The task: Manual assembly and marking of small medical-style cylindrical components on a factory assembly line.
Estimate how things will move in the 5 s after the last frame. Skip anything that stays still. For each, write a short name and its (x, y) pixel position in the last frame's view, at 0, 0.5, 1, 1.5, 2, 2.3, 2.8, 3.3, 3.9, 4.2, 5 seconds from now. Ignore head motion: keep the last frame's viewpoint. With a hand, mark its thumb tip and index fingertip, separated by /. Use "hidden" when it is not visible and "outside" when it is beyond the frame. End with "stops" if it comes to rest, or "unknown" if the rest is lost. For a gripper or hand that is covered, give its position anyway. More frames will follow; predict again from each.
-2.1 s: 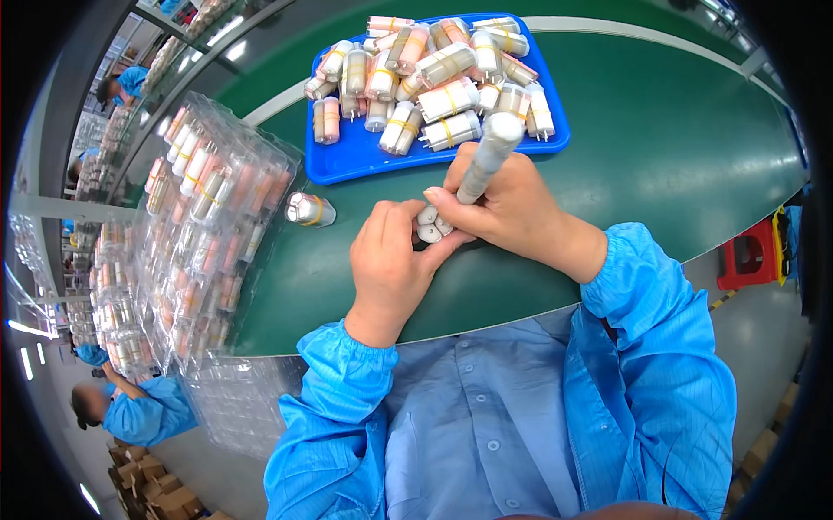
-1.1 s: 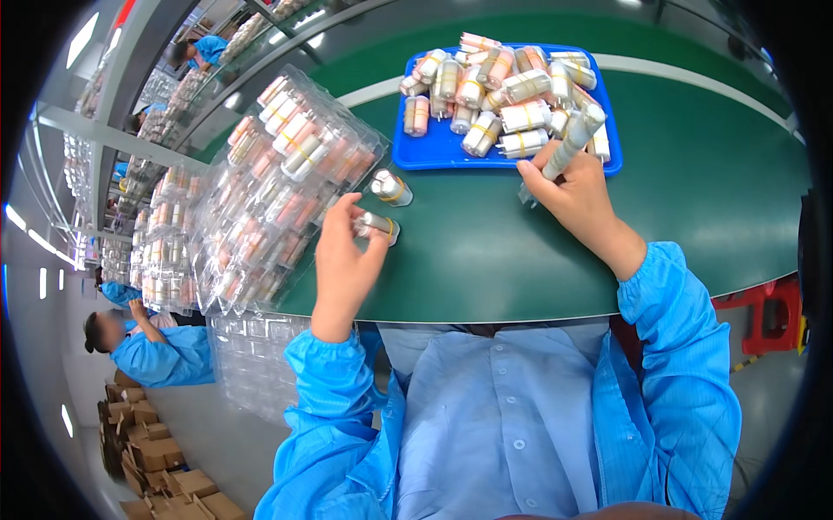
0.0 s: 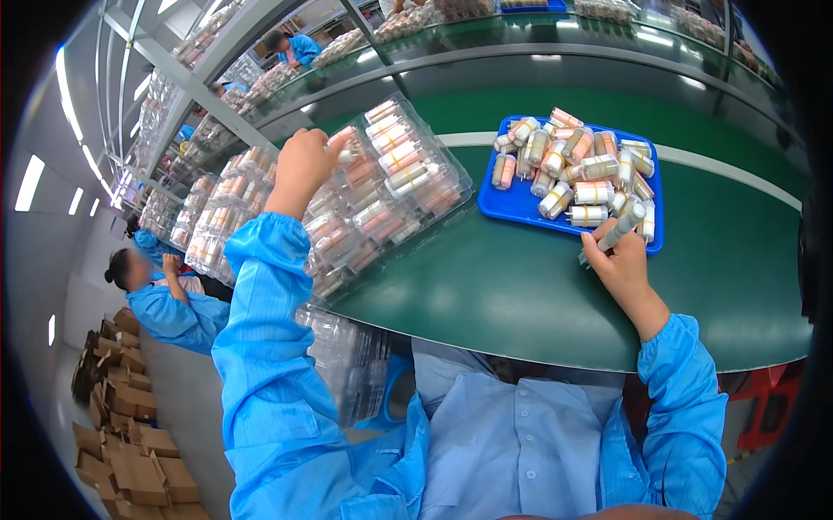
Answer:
tape-wrapped gray hand tool: (614, 234) (607, 239) (602, 244) (599, 241) (591, 244) (590, 244) (633, 228) (615, 249) (619, 235) (628, 224) (647, 209)
banded pink and gray cylinder bundle: (504, 172) (504, 172) (504, 172) (504, 172) (501, 164) (509, 169) (563, 264) (566, 266) (569, 261) (569, 258) (560, 254)
left hand: (335, 139)/(319, 142) (317, 162)/(319, 160) (327, 201)/(328, 188) (352, 176)/(343, 161) (505, 185)/(496, 172) (505, 177)/(503, 164) (567, 280)/(571, 251) (567, 282)/(569, 247) (570, 284)/(569, 233) (563, 279)/(568, 231) (550, 256)/(552, 226)
right hand: (584, 235)/(594, 246) (577, 241)/(588, 249) (573, 248)/(585, 251) (568, 250)/(581, 253) (568, 253)/(586, 257) (567, 252)/(585, 257) (590, 235)/(595, 241) (578, 248)/(587, 255) (581, 240)/(589, 247) (587, 229)/(593, 238) (604, 209)/(604, 222)

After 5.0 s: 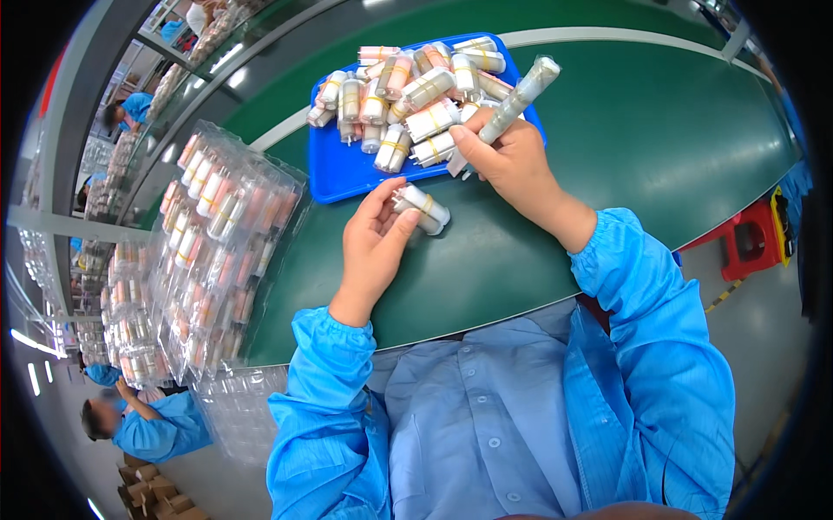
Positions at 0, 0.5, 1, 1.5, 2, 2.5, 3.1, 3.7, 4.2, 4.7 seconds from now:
tape-wrapped gray hand tool: (510, 110) (497, 123) (496, 135) (496, 161) (504, 134) (490, 143) (486, 148) (485, 127) (485, 145) (488, 149)
banded pink and gray cylinder bundle: (422, 209) (363, 221) (307, 234) (307, 234) (307, 234) (307, 234) (307, 234) (307, 234) (307, 234) (308, 226)
banded white, gray and pink cylinder bundle: (393, 148) (393, 148) (373, 161) (435, 208) (435, 204) (437, 204) (439, 208) (394, 243) (300, 285) hidden
left hand: (415, 212)/(405, 178) (332, 216)/(315, 199) (375, 160)/(357, 146) (447, 223)/(432, 189) (442, 220)/(421, 173) (448, 218)/(419, 174) (451, 226)/(427, 169) (375, 244)/(373, 206) (297, 287)/(286, 261) (313, 227)/(284, 223)
right hand: (452, 134)/(461, 148) (446, 148)/(456, 160) (447, 160)/(461, 162) (442, 181)/(453, 182) (447, 162)/(458, 159) (440, 169)/(453, 172) (439, 175)/(450, 170) (442, 153)/(454, 163) (440, 173)/(455, 175) (448, 168)/(465, 170)

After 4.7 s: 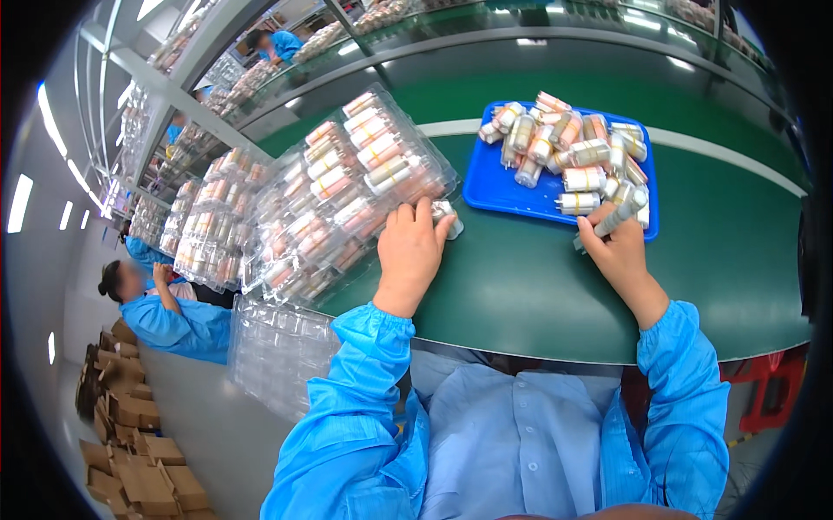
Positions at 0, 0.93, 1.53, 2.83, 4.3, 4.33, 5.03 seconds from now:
tape-wrapped gray hand tool: (614, 218) (617, 218) (595, 236) (592, 215) (612, 214) (614, 213) (622, 210)
banded pink and gray cylinder bundle: (445, 217) (290, 160) hidden hidden hidden hidden hidden
banded gray, white and pink cylinder bundle: (521, 134) (521, 134) (521, 134) (547, 253) (570, 246) stops
left hand: (448, 220)/(426, 205) (291, 161)/(274, 154) (334, 113)/(330, 107) (559, 271)/(554, 240) (565, 266)/(563, 213) (563, 266)/(559, 213) (559, 263)/(555, 231)
right hand: (580, 221)/(591, 228) (585, 222)/(594, 231) (563, 242)/(577, 245) (569, 222)/(577, 227) (578, 222)/(588, 229) (578, 222)/(588, 229) (584, 214)/(586, 220)

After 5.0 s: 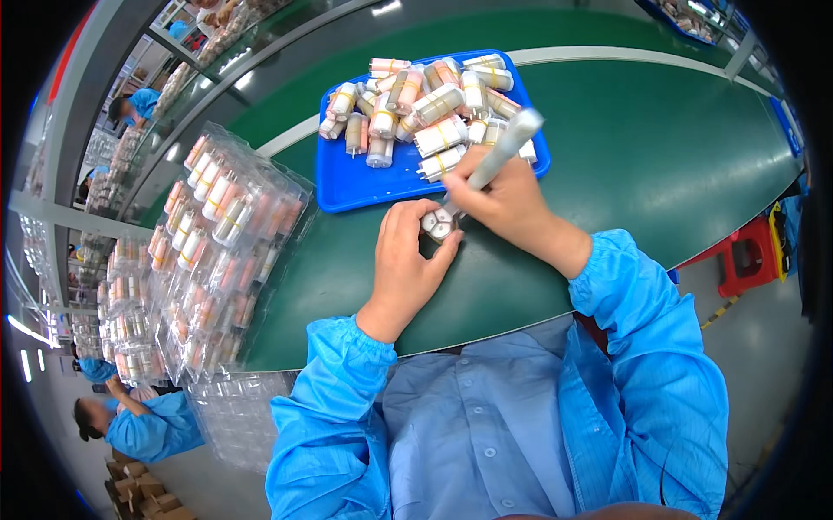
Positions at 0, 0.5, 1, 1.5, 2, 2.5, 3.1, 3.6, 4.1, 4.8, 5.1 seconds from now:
tape-wrapped gray hand tool: (498, 155) (535, 120) (537, 125) (499, 168) (484, 184) (490, 168) (496, 160) (499, 149) (491, 149) (495, 157) (486, 167)
banded gray, white and pink cylinder bundle: (437, 224) (336, 228) (336, 228) (336, 228) (336, 228) (336, 228) (336, 228) (336, 228) (336, 228) (320, 243) (145, 284)
banded white cylinder bundle: (440, 135) (440, 135) (414, 174) (442, 229) (437, 231) (441, 232) (442, 228) (436, 225) (388, 272) (328, 271) hidden
left hand: (448, 235)/(429, 204) (393, 191)/(379, 164) (423, 183)/(404, 152) (452, 245)/(426, 200) (454, 243)/(432, 207) (454, 249)/(427, 196) (450, 249)/(427, 188) (445, 242)/(426, 201) (375, 281)/(360, 232) (320, 234)/(302, 221) (148, 268)/(135, 271)
right hand: (453, 176)/(458, 181) (476, 137)/(484, 148) (475, 143)/(484, 152) (446, 194)/(458, 193) (443, 202)/(456, 201) (446, 195)/(458, 197) (446, 192)/(456, 193) (449, 172)/(458, 180) (447, 179)/(460, 188) (459, 179)/(474, 184) (453, 190)/(468, 196)

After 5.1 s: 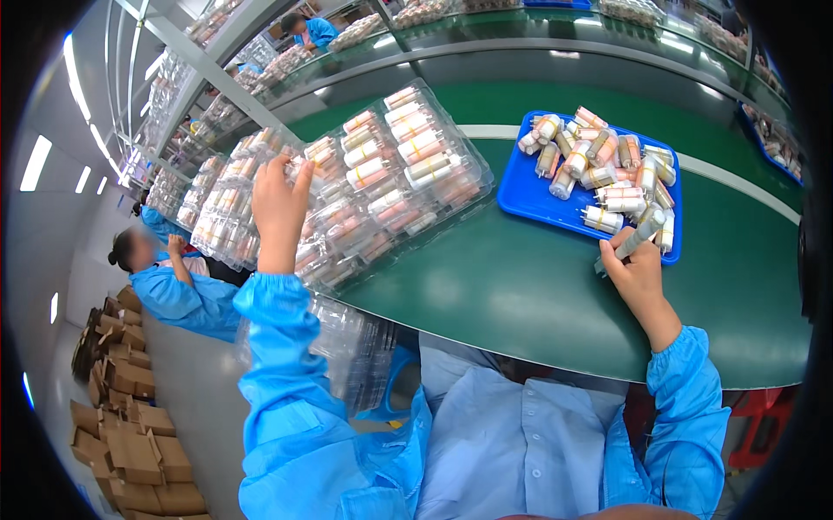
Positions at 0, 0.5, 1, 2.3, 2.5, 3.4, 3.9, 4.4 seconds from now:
tape-wrapped gray hand tool: (635, 238) (635, 239) (615, 249) (733, 137) (738, 160) (704, 259) (623, 253) (664, 229)
blue tray of cylinder bundles: (773, 140) (773, 140) (773, 140) (758, 132) (758, 140) (733, 231) stops
banded taupe and pink cylinder bundle: (621, 199) (621, 199) (621, 199) (621, 199) (621, 199) (617, 191) (576, 258) (586, 274)
left hand: (314, 162)/(294, 158) (326, 163)/(326, 151) (358, 171)/(344, 138) (646, 349)/(660, 321) (641, 348)/(659, 319) (615, 211)/(620, 186) (577, 271)/(585, 240) (594, 293)/(591, 263)
right hand: (605, 243)/(612, 254) (605, 245)/(613, 256) (589, 256)/(606, 263) (749, 154)/(751, 148) (754, 175)/(756, 165) (678, 262)/(685, 271) (599, 262)/(613, 262) (618, 232)/(621, 239)

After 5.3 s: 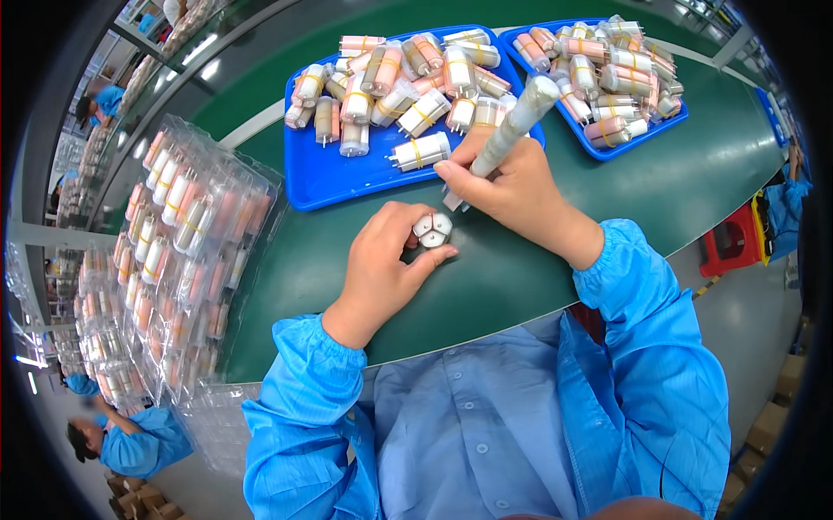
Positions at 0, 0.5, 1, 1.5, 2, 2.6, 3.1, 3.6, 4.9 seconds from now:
tape-wrapped gray hand tool: (508, 134) (494, 171) (502, 138) (494, 149) (472, 168) (518, 112) (526, 108) (526, 125) (472, 164)
banded taupe and pink cylinder bundle: (432, 229) (433, 230) (430, 224) (429, 223) (430, 224) (362, 233) (302, 243) stops
banded white and gray cylinder bundle: (422, 152) (422, 152) (422, 152) (422, 152) (422, 152) (422, 152) (422, 152) (427, 201) (437, 208)
left hand: (451, 251)/(432, 215) (449, 248)/(432, 204) (438, 245)/(413, 181) (440, 236)/(418, 186) (439, 241)/(415, 174) (343, 240)/(333, 204) (389, 171)/(380, 144) (431, 207)/(418, 170) (447, 224)/(422, 167)
right hand: (440, 172)/(451, 176) (433, 199)/(447, 199) (440, 174)/(456, 184) (438, 180)/(451, 183) (424, 190)/(438, 187) (451, 135)/(457, 145) (462, 127)/(466, 138) (456, 147)/(467, 154) (436, 181)/(450, 170)

